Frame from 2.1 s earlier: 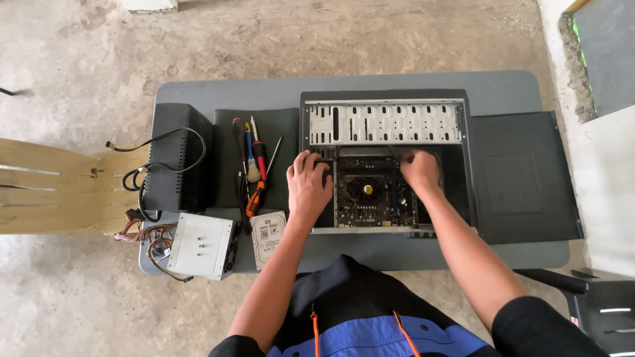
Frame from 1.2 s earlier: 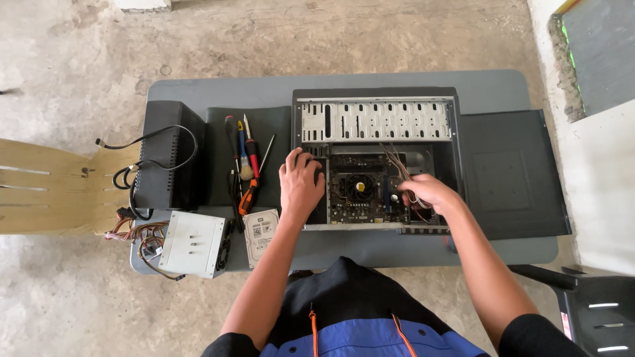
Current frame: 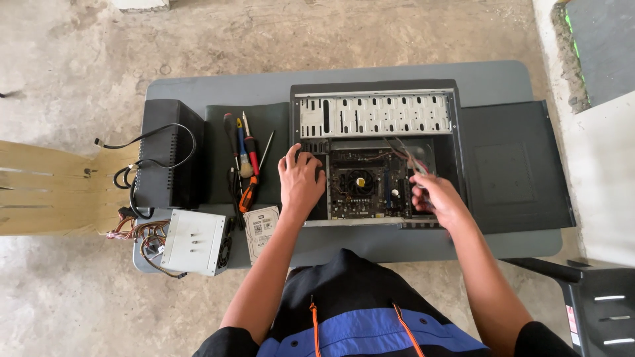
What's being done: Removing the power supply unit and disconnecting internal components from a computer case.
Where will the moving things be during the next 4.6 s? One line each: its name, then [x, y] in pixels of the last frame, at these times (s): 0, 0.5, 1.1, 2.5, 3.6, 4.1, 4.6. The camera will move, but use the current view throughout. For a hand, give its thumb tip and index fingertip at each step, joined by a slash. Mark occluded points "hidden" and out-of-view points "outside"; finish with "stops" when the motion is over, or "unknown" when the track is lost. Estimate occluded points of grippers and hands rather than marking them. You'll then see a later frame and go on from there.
bundle of front-panel case wires: [415, 167] [432, 146] hidden [443, 138] stops
thin red and orange wire: hidden hidden hidden hidden [383, 155] [359, 160] [369, 164]
left hand: [319, 173]/[318, 170] [320, 172]/[317, 169] [317, 173]/[315, 172] [321, 175]/[317, 173] [351, 175]/[357, 180] [339, 169]/[346, 177] [379, 169]/[364, 171]
right hand: [414, 174]/[410, 182] [439, 132]/[430, 135] [422, 121]/[410, 116] [393, 156]/[396, 153] [418, 159]/[411, 167] [412, 160]/[398, 171] [359, 201]/[359, 188]

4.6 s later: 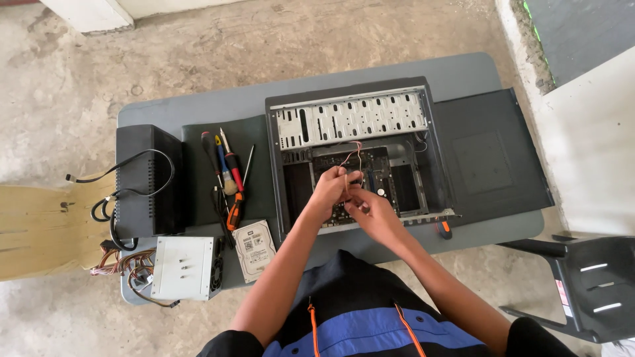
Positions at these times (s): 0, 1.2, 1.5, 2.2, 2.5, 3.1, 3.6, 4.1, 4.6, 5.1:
bundle of front-panel case wires: [417, 145] [417, 145] [373, 167] [367, 164] [365, 163] [379, 166] [375, 163] [394, 154] [382, 173] [384, 166]
left hand: [361, 172]/[347, 176] [341, 175]/[337, 181] [342, 171]/[344, 177] [357, 186]/[355, 185] [360, 186]/[360, 184] [355, 181]/[358, 183] [355, 173]/[359, 182] [342, 179]/[345, 185] [349, 182]/[352, 187] [343, 178]/[350, 180]
right hand: [345, 206]/[343, 193] [375, 176]/[367, 182] [360, 200]/[354, 207] [383, 154]/[378, 166] [374, 139]/[372, 146] [380, 183]/[373, 189] [377, 180]/[372, 178] [390, 159]/[391, 160] [381, 174]/[371, 177] [382, 157]/[380, 163]

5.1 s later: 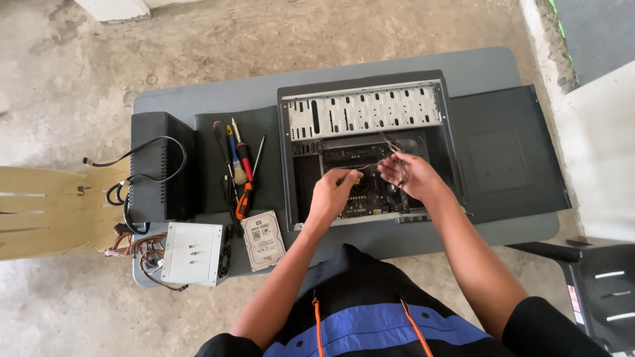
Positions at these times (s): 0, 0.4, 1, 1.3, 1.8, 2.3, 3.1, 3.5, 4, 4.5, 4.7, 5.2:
bundle of front-panel case wires: [397, 159] [406, 150] [391, 138] hidden hidden hidden hidden hidden hidden hidden hidden hidden
thin red and orange wire: [357, 169] [328, 174] [242, 171] [201, 155] [192, 151] stops
CPU fan power cable: hidden hidden hidden hidden hidden hidden [329, 166] [376, 168] [377, 171] hidden hidden hidden
left hand: [354, 171]/[360, 173] [311, 166]/[324, 174] [236, 170]/[240, 173] [198, 171]/[203, 169] [218, 180]/[194, 171] [287, 170]/[268, 151] [301, 176]/[299, 152] [303, 176]/[299, 154] [328, 184]/[329, 174] [330, 188]/[334, 170] [336, 190]/[336, 168] [352, 199]/[359, 169]
right hand: [394, 151]/[392, 157] [416, 130]/[412, 134] [403, 115]/[398, 115] [406, 119]/[404, 120] [406, 112]/[396, 113] [382, 155]/[382, 158] [328, 166]/[326, 166] [385, 164]/[383, 159] [374, 185]/[377, 183] [375, 187]/[372, 178] [373, 189]/[372, 178] [374, 170]/[371, 177]

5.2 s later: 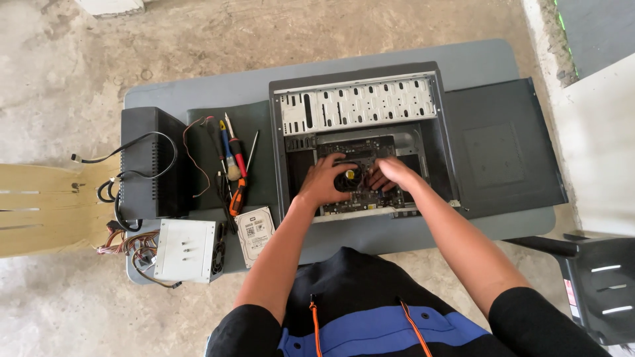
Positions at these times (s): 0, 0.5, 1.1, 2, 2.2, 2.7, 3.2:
left hand: [350, 196]/[357, 165] [343, 168]/[339, 163] [323, 170]/[319, 167] [325, 187]/[324, 179] [325, 188]/[326, 182] [335, 194]/[325, 166] [341, 195]/[338, 162]
right hand: [372, 166]/[369, 173] [377, 163]/[377, 164] [367, 189]/[352, 153] [361, 193]/[352, 153] [382, 168]/[379, 146] [441, 214]/[453, 212] [449, 211]/[451, 217]

